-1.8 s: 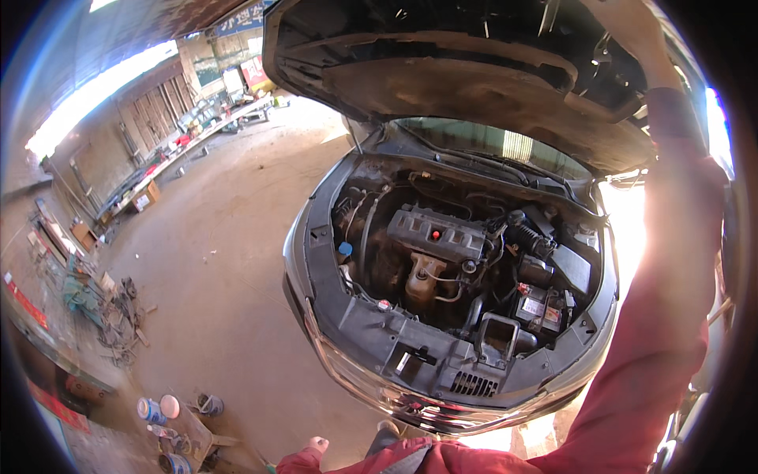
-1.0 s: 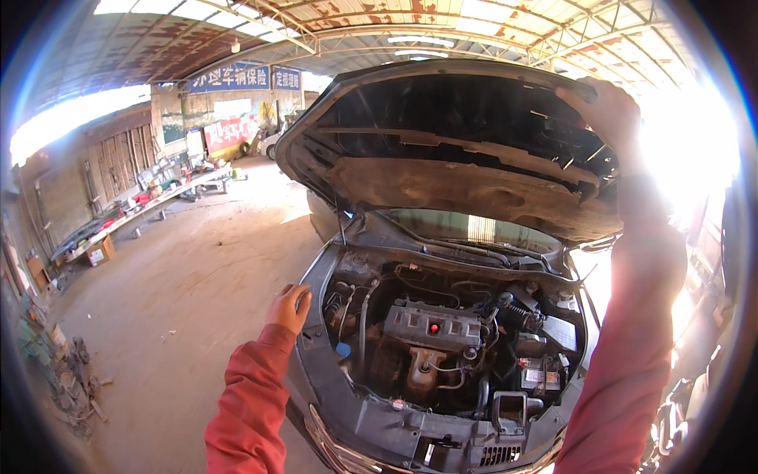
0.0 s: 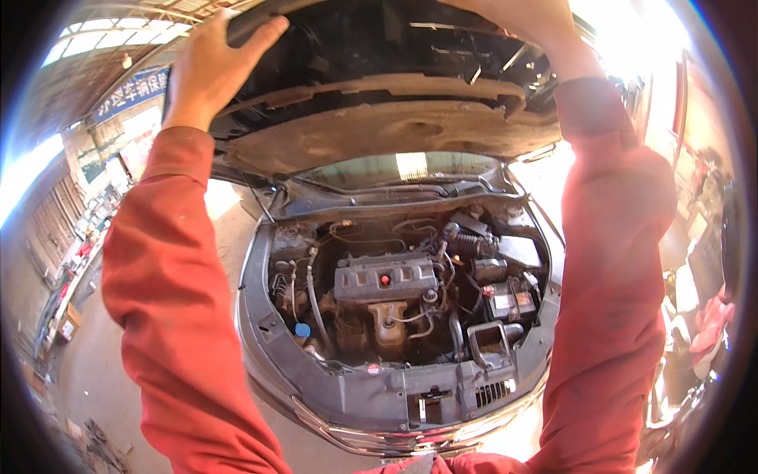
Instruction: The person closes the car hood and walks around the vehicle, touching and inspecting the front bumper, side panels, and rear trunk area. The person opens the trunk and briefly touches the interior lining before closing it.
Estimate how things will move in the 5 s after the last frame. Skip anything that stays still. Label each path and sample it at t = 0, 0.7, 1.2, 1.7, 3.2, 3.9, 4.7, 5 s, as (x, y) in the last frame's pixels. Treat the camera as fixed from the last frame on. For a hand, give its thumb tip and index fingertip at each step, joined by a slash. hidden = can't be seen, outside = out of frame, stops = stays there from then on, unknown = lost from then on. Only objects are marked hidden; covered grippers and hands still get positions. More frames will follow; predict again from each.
black car hood: (379, 89) (392, 176) (484, 225) (452, 280) (460, 358) (437, 339) (436, 310) (434, 306)
left hand: (285, 22)/(234, 14) (248, 169)/(227, 147) (254, 289)/(227, 241) (285, 332)/(246, 282) (338, 421)/(294, 399) (337, 416)/(352, 416) (334, 421)/(355, 418) (333, 422)/(356, 420)
right hand: outside (476, 133)/(502, 83) (480, 266)/(530, 217) (487, 308)/(530, 246) (455, 414)/(470, 387) (443, 442)/(450, 416) (453, 446)/(472, 419) (464, 429)/(491, 413)

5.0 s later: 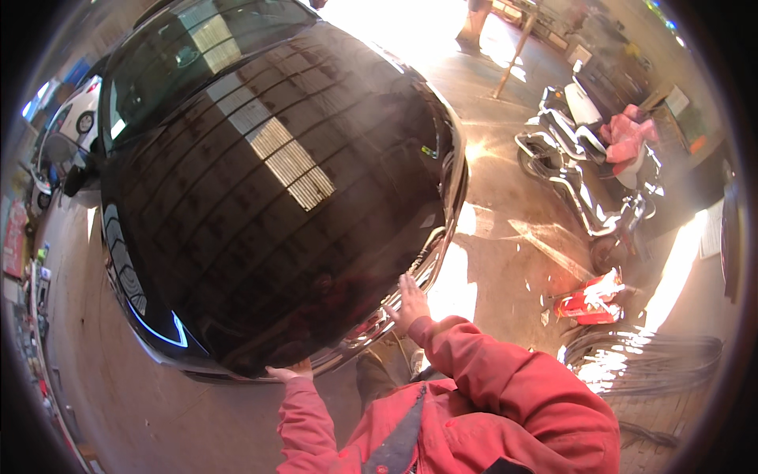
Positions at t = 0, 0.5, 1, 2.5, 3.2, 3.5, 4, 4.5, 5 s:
black car hood: (278, 190) (269, 196) (269, 199) (261, 201) (263, 195) (264, 187) (269, 190) (283, 179) (292, 186)
left hand: (263, 366)/(281, 349) (250, 373)/(271, 378) (249, 373)/(274, 382) (249, 369)/(267, 387) (246, 366)/(267, 384) (251, 363)/(270, 387) (253, 366)/(270, 378) (250, 376)/(274, 365) (236, 372)/(263, 373)
right hand: (385, 305)/(404, 275) (420, 232)/(439, 257) (424, 233)/(439, 260) (412, 233)/(435, 249) (416, 233)/(436, 251) (416, 234)/(436, 252) (409, 268)/(419, 276) (359, 316)/(345, 328) (348, 318)/(327, 343)

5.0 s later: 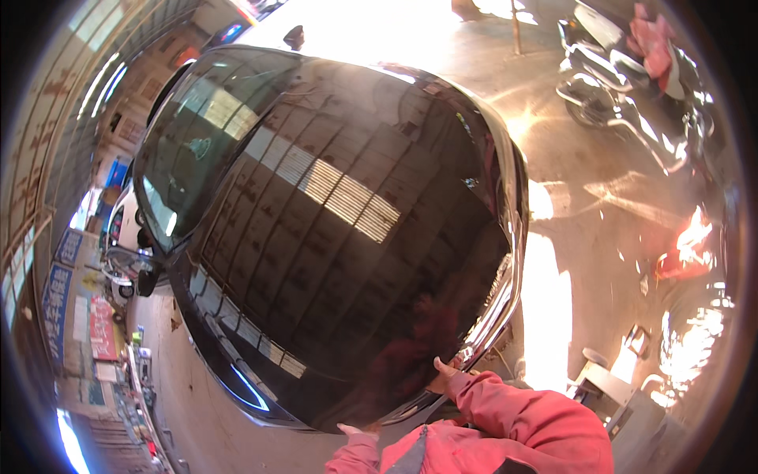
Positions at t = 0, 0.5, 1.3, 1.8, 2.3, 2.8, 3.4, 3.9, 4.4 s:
black car hood: (346, 237) (353, 236) (360, 245) (356, 242) (354, 233) (348, 235) (329, 227) stops
left hand: (333, 424)/(362, 417) (329, 420)/(356, 417) (326, 420)/(352, 417) (335, 422)/(341, 426) (389, 384)/(354, 371) (397, 377)/(369, 363) (409, 424)/(402, 422) (503, 360)/(493, 356) (536, 258)/(529, 258)
right hand: (435, 353)/(420, 380) (419, 367)/(402, 375) (417, 369)/(401, 374) (409, 378)/(402, 391) (449, 416)/(446, 405) (465, 367)/(464, 363) (570, 374)/(572, 377) (614, 332)/(612, 336) (634, 292)/(634, 298)

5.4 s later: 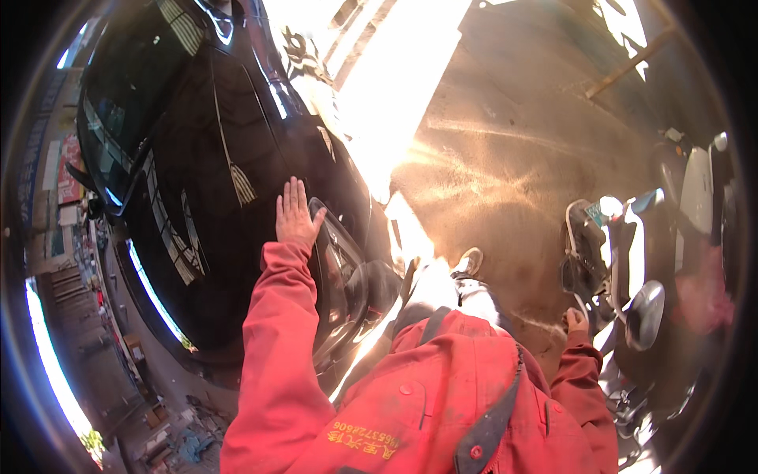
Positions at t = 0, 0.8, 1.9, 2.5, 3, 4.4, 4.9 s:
left hand: (324, 211)/(298, 182) (258, 226)/(231, 223) (247, 217)/(223, 226) (247, 224)/(226, 225) (259, 217)/(230, 224) (259, 220)/(234, 222) (272, 222)/(240, 227)
right hand: (570, 306)/(567, 307) (505, 261)/(507, 250) (509, 237)/(508, 230) (511, 242)/(509, 237) (511, 244)/(510, 241) (520, 241)/(518, 238) (519, 239)/(517, 237)

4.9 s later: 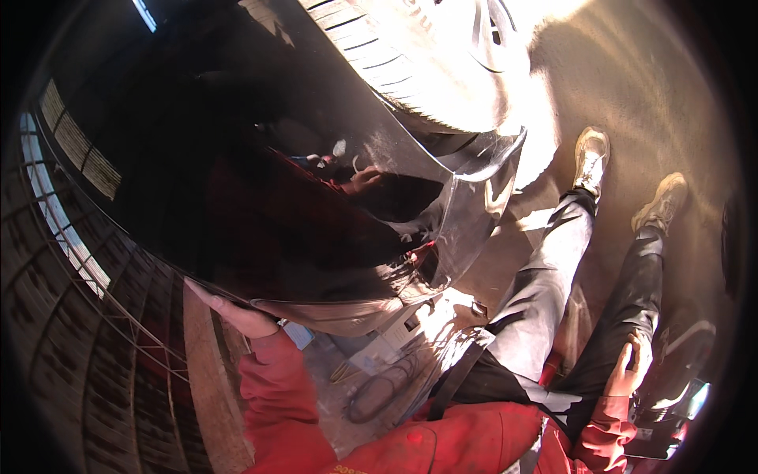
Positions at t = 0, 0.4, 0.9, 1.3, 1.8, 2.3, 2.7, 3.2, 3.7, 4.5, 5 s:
black car hood: (118, 219) (118, 219) (118, 219) (118, 219) (118, 219) (118, 219) (144, 215) (153, 170) (209, 199) (238, 177) (245, 166)
left hand: (209, 299)/(184, 269) (221, 302)/(196, 276) (259, 257)/(197, 265) (247, 287)/(205, 273) (215, 243)/(203, 252) (226, 227)/(205, 244) (250, 249)/(222, 249) (260, 262)/(229, 258) (247, 244)/(221, 244) unknown
right hand: (630, 345)/(633, 337) (631, 334)/(634, 328) (633, 340)/(636, 333) (640, 353)/(639, 347) (650, 320)/(651, 316) (610, 240)/(634, 195) (203, 230)/(163, 216) (233, 256)/(208, 237) (232, 239)/(196, 221) (242, 222)/(215, 222) (230, 228)/(205, 224)

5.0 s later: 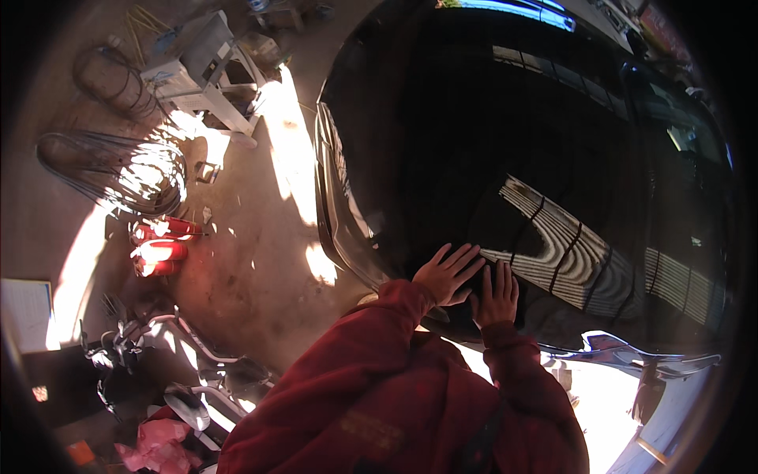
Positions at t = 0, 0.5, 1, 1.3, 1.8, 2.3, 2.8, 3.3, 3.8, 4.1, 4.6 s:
black car hood: (486, 166) (487, 173) (499, 190) stops
left hand: (468, 292)/(481, 260) (469, 289)/(483, 257) (468, 331)/(477, 300) (457, 336)/(476, 312) (462, 341)/(482, 318) (383, 342)/(394, 320) (284, 256)/(288, 237) (226, 199)/(227, 188) (202, 198)/(204, 195) (214, 166)/(217, 165) (255, 68)/(255, 71)
right hand: (473, 292)/(489, 267) (474, 291)/(489, 265) (470, 371)/(493, 352) (474, 394)/(496, 385) (471, 389)/(491, 382) (484, 330)/(514, 339) (384, 247)/(424, 260) (392, 227)/(427, 258) (423, 198)/(450, 222) (391, 84)/(418, 86) (390, 66)/(411, 64)

